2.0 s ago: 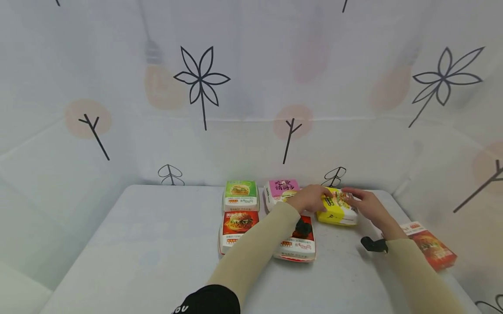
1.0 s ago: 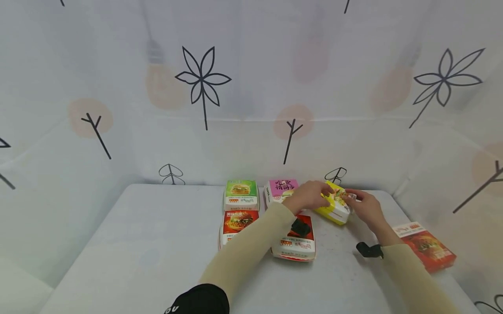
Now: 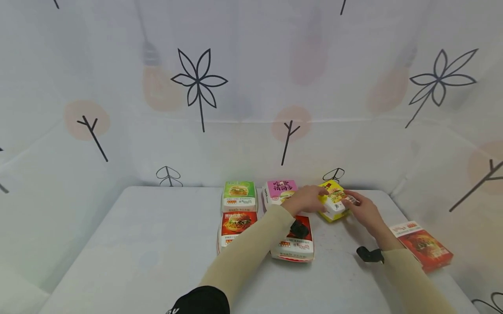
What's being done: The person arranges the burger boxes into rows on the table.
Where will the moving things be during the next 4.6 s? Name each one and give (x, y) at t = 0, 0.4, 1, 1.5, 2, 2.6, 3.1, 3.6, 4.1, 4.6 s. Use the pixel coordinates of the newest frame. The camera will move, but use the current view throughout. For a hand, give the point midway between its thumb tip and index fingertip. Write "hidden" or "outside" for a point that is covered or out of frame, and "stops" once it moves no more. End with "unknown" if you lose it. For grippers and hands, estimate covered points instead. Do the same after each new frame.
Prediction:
red and white burger box: (420, 247) (420, 247) (420, 247) (420, 247) (420, 247) (420, 247) (420, 247) (420, 247) (409, 249) (410, 248)
right hand: (352, 196) (352, 198) (352, 198) (351, 202) (349, 201) (348, 200) (352, 200) (378, 202) (415, 212) (439, 230)

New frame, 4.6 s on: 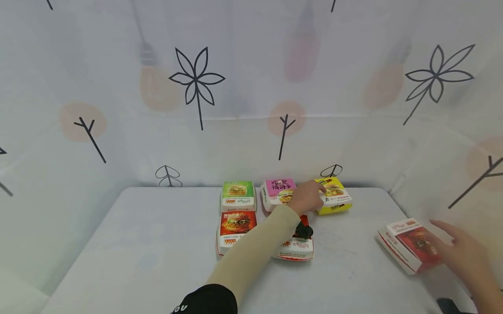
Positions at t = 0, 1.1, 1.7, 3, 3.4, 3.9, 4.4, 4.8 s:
red and white burger box: (410, 246) (389, 244) (363, 240) (348, 235) (348, 236) (351, 236) stops
left hand: (332, 200) (331, 200) (334, 200) (352, 221) (353, 230) (350, 235) stops
right hand: (440, 227) (416, 239) (387, 233) (371, 231) (371, 232) (373, 231) (372, 229) (367, 224)

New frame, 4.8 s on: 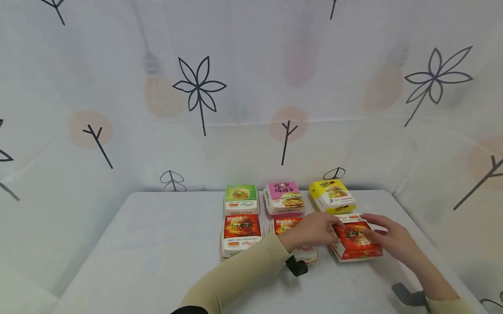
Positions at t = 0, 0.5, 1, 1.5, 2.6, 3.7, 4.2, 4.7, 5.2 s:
right hand: (369, 226) (367, 224) (366, 224) (371, 230) (377, 233) (371, 227) (362, 223) (367, 227) (371, 229)

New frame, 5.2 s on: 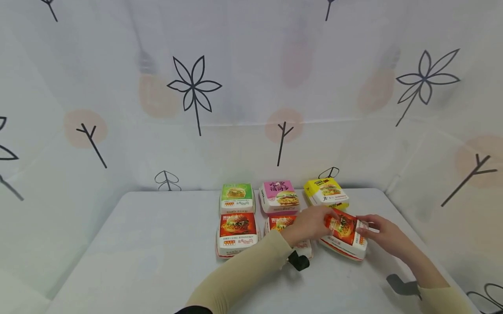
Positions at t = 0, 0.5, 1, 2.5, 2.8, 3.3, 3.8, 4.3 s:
left hand: (345, 229) (342, 228) (346, 229) (354, 238) stops
right hand: (364, 226) (367, 231) (366, 233) (366, 240) stops

